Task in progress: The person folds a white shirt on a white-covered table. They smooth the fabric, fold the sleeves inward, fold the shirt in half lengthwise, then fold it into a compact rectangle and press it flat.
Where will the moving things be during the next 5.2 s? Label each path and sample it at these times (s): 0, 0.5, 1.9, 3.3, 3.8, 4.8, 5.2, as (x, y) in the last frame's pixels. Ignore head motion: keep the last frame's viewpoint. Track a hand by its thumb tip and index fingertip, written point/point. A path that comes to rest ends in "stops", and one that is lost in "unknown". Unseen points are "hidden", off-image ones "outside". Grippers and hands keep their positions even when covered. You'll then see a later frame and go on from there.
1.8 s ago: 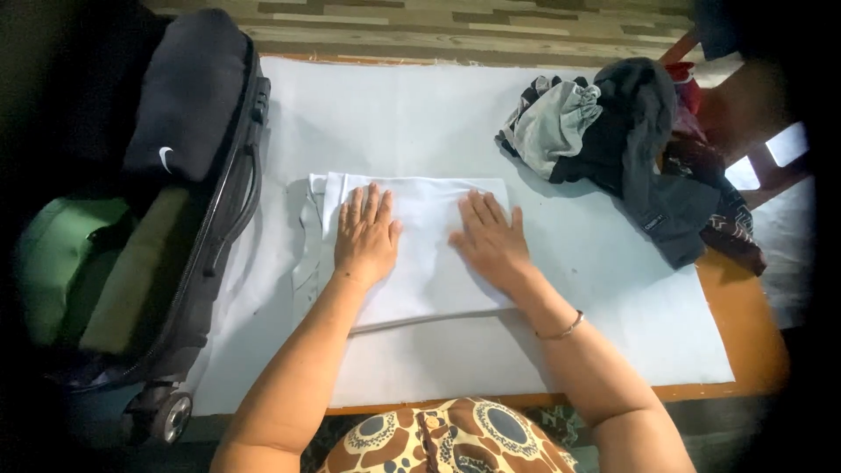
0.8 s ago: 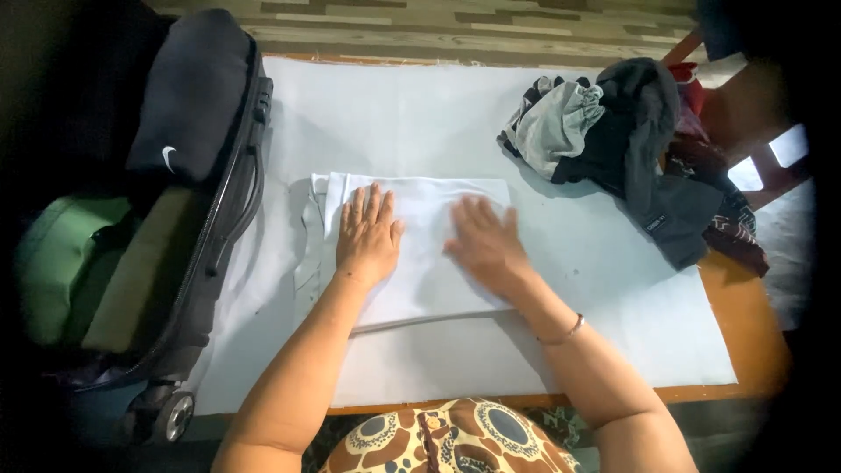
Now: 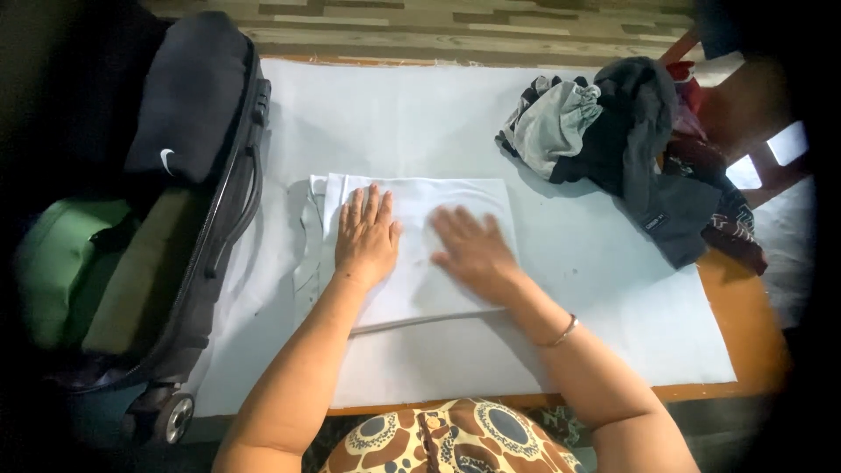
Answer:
right hand: (434, 261)/(435, 220) (430, 266)/(432, 223) (417, 283)/(418, 235) (419, 271)/(425, 226) (420, 272)/(426, 228) (419, 279)/(420, 234) (438, 255)/(445, 214)

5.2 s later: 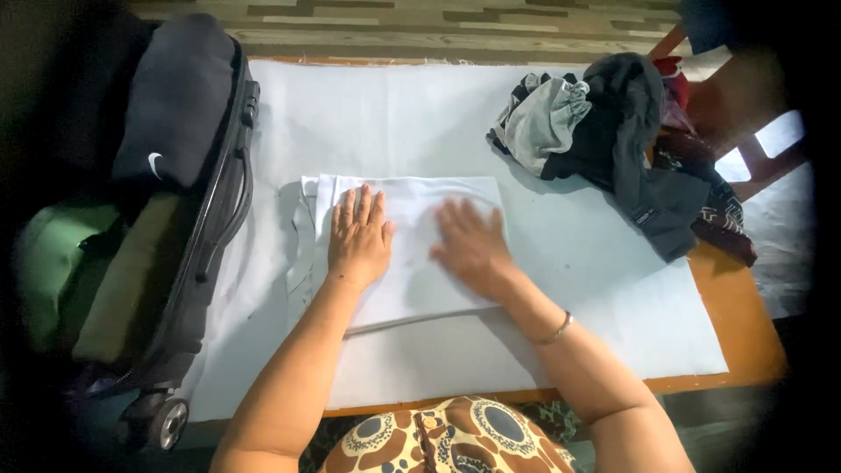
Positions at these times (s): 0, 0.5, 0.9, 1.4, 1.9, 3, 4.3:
left hand: (391, 224)/(378, 193) (391, 224)/(378, 192) (391, 223)/(378, 193) (391, 224)/(377, 193) (393, 225)/(380, 192) (364, 273)/(335, 231) (399, 205)/(370, 172)
right hand: (431, 254)/(438, 213) (428, 258)/(435, 214) (437, 247)/(443, 208) (435, 250)/(441, 210) (441, 241)/(446, 203) (443, 238)/(448, 202) (492, 171)/(499, 172)

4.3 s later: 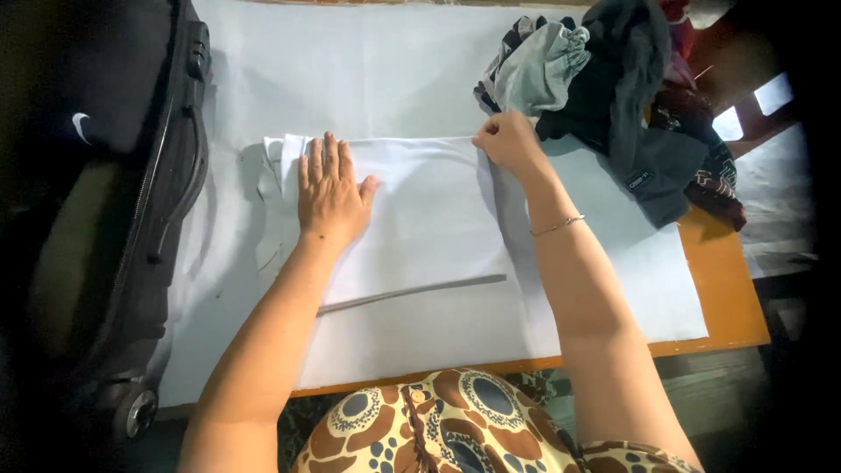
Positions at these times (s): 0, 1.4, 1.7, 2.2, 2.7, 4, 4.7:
folded white shirt: (392, 217) (383, 220) (401, 209) (415, 211) stops
left hand: (373, 178)/(339, 142) (364, 186)/(321, 142) (377, 196)/(345, 152) (372, 194)/(344, 152) (371, 197)/(342, 155) (367, 198)/(346, 158) (403, 280)/(416, 237)
right hand: (474, 138)/(481, 139) (425, 176)/(433, 142) (451, 162)/(458, 131) (438, 208)/(445, 169) (440, 211)/(451, 168) (420, 226)/(417, 189) (434, 221)/(426, 190)

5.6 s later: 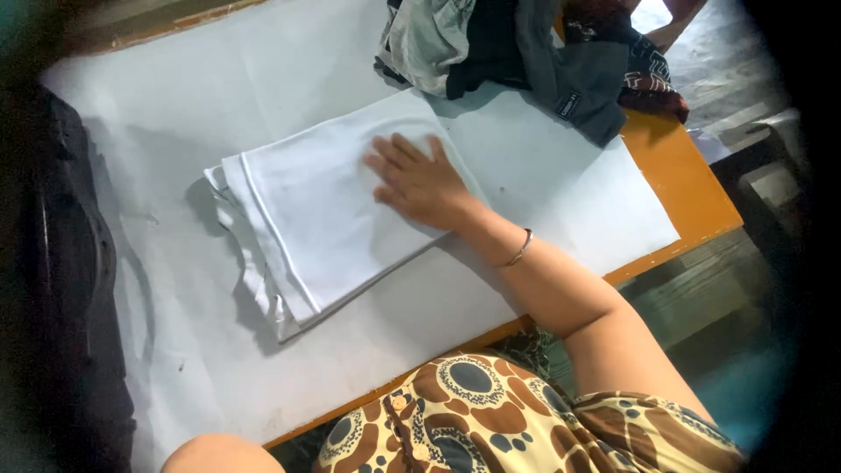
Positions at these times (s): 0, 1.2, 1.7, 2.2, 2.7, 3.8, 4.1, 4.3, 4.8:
left hand: (317, 292)/(321, 259) (338, 213)/(304, 172) stops
right hand: (377, 195)/(369, 156) (394, 174)/(399, 129) (386, 195)/(382, 150) (382, 206)/(380, 159) (378, 216)/(373, 166) (372, 227)/(359, 182) (378, 215)/(375, 166) (377, 214)/(369, 170) (383, 200)/(379, 157)

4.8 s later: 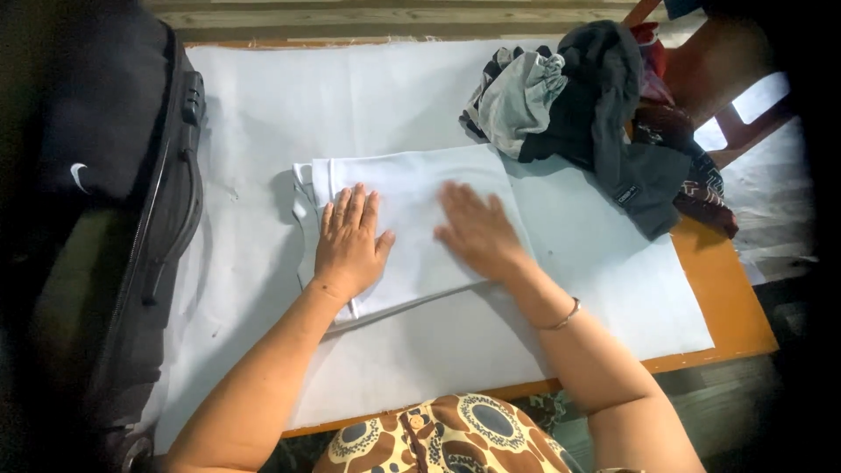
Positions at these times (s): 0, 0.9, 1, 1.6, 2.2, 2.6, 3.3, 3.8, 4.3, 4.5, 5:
right hand: (437, 233)/(442, 194) (441, 233)/(443, 196) (448, 224)/(459, 185) (433, 243)/(437, 200) (432, 245)/(430, 206) (426, 252)/(425, 212) (448, 223)/(456, 187) (449, 227)/(456, 189) (445, 230)/(452, 193) (432, 247)/(430, 209) (437, 239)/(437, 204)

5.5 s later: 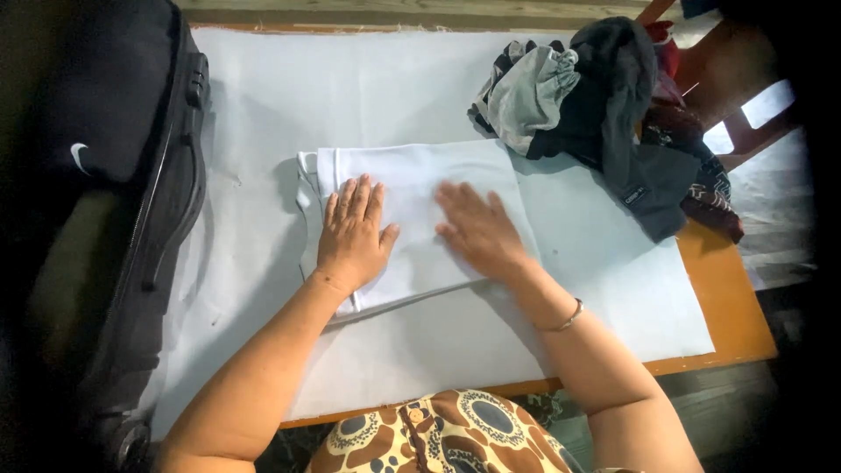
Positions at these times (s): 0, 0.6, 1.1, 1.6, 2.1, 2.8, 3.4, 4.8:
right hand: (441, 231)/(442, 195) (454, 219)/(461, 181) (450, 221)/(459, 182) (446, 226)/(451, 189) (444, 230)/(449, 191) (446, 227)/(450, 188) (450, 219)/(459, 181) (447, 224)/(450, 188)

